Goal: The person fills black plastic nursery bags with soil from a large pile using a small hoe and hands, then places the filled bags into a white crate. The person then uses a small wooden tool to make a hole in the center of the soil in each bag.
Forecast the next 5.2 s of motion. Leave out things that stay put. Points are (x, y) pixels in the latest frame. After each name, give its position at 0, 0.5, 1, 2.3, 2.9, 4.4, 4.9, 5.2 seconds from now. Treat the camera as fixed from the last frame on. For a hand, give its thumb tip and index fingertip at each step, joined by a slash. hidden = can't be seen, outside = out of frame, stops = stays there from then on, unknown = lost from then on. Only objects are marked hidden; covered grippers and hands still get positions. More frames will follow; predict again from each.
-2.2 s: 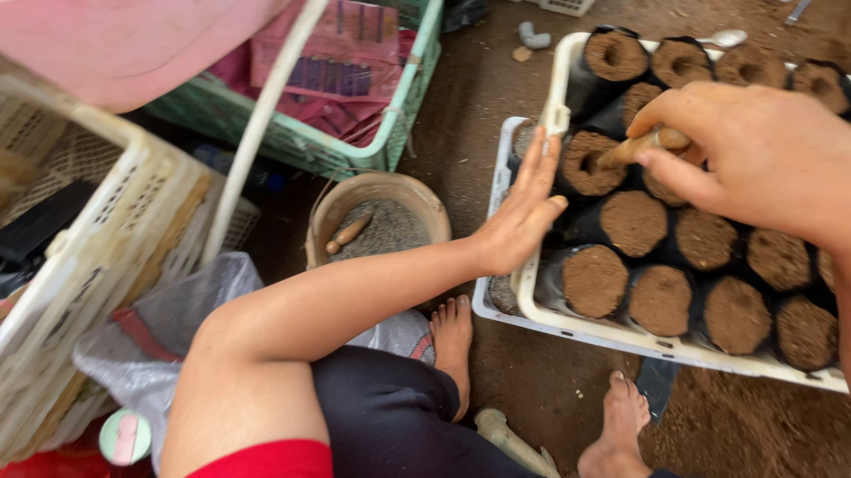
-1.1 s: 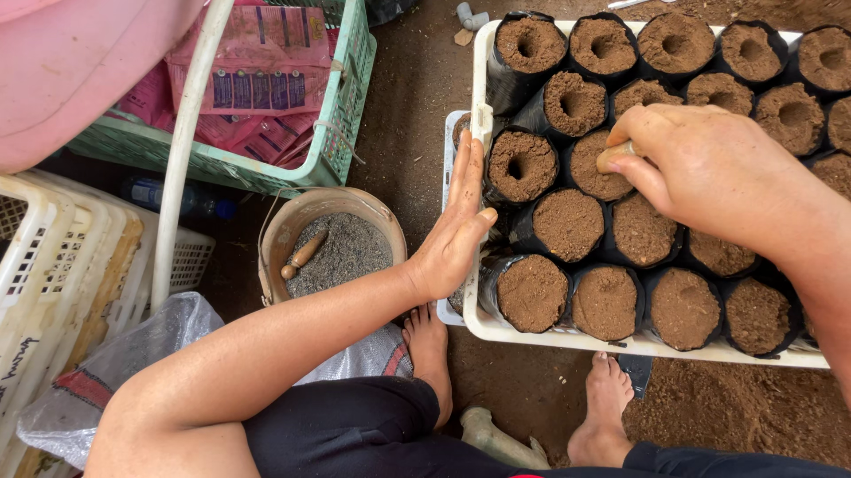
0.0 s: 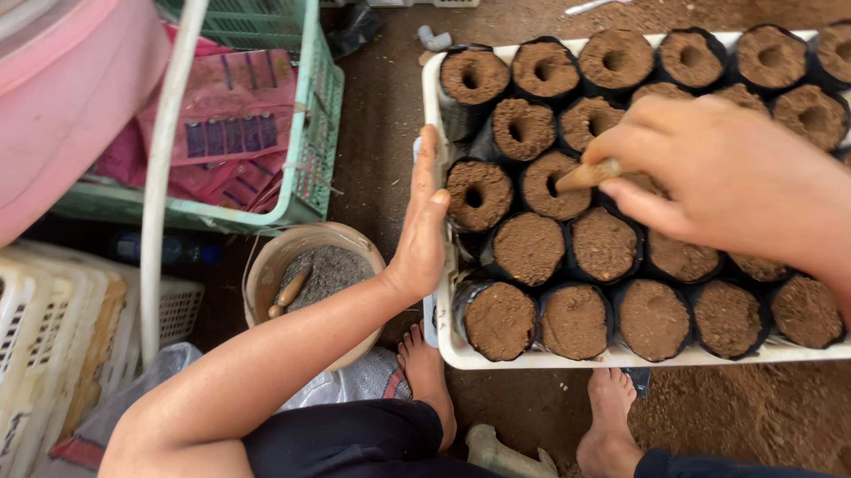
small wooden dibber: (597, 173) (653, 174) (609, 188) (709, 159) (669, 165) (688, 165) (719, 186) (733, 195)
left hand: (441, 192)/(427, 131) (414, 203)/(395, 140) (409, 207)/(388, 142) (402, 194)/(382, 132) (403, 189)/(382, 124) (395, 193)/(370, 130) (485, 194)/(488, 145) (574, 214)/(568, 198)
right hand: (606, 191)/(601, 157) (661, 188)/(672, 154) (608, 202)/(630, 188) (720, 174)/(729, 151) (658, 179)/(676, 163) (708, 177)/(693, 161) unknown

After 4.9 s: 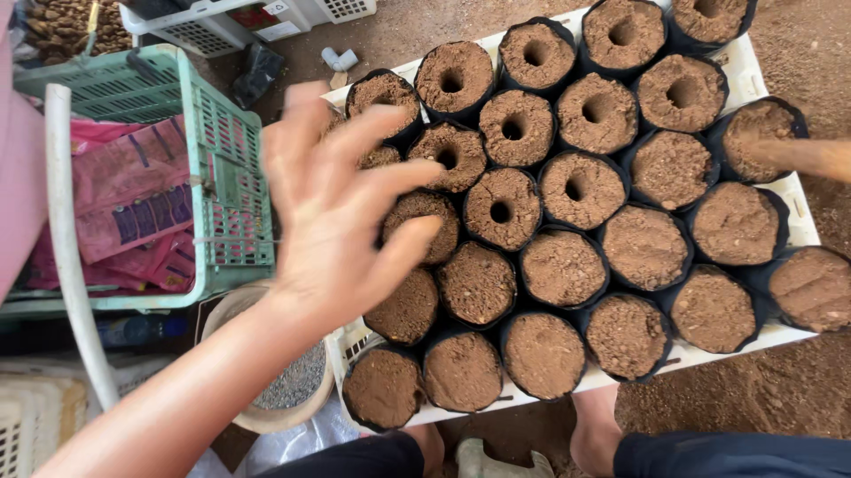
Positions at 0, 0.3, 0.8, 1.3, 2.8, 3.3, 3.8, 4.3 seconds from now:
small wooden dibber: (715, 160) (739, 163) (769, 167) (707, 171) (710, 132) (711, 123) (806, 68) (781, 78)
left hand: (425, 227)/(417, 177) (534, 229)/(527, 210) (543, 216)/(520, 220) (440, 167)/(438, 161) (321, 194)/(323, 155) (321, 196)/(309, 152) (295, 212)/(281, 150) (302, 223)/(279, 145)

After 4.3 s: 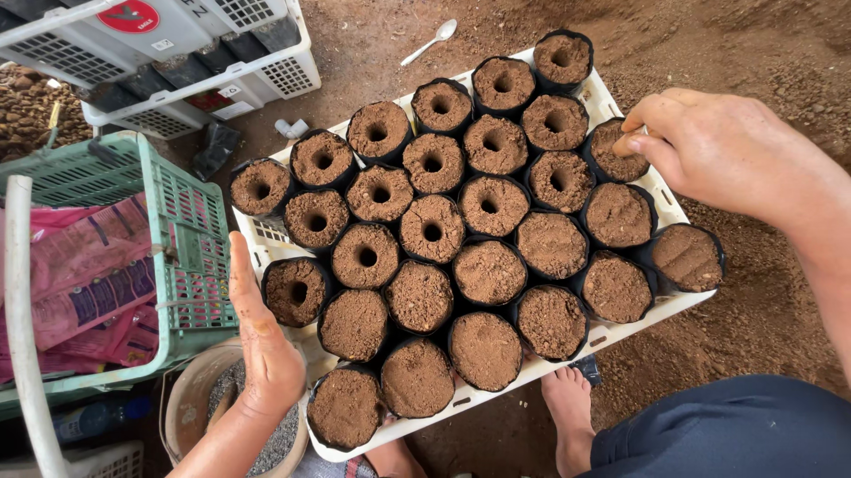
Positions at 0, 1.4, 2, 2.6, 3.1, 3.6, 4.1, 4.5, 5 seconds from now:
small wooden dibber: (630, 142) (609, 137) (633, 179) (604, 194) (610, 193) (598, 199) (576, 213) (559, 214) (573, 218)
left hand: (259, 315)/(230, 244) (269, 310)/(236, 252) (267, 296)/(232, 243) (275, 291)/(236, 233) (283, 272)/(249, 217) (286, 265)/(250, 214) (285, 268)/(246, 214) (284, 274)/(243, 218) (292, 274)/(259, 221)
right hand: (631, 145)/(639, 132) (618, 139)/(617, 122) (639, 184)/(631, 163) (603, 207)/(607, 189) (620, 204)/(606, 192) (609, 210)/(601, 181) (578, 226)/(572, 205) (560, 228)/(569, 211) (575, 235)/(588, 209)

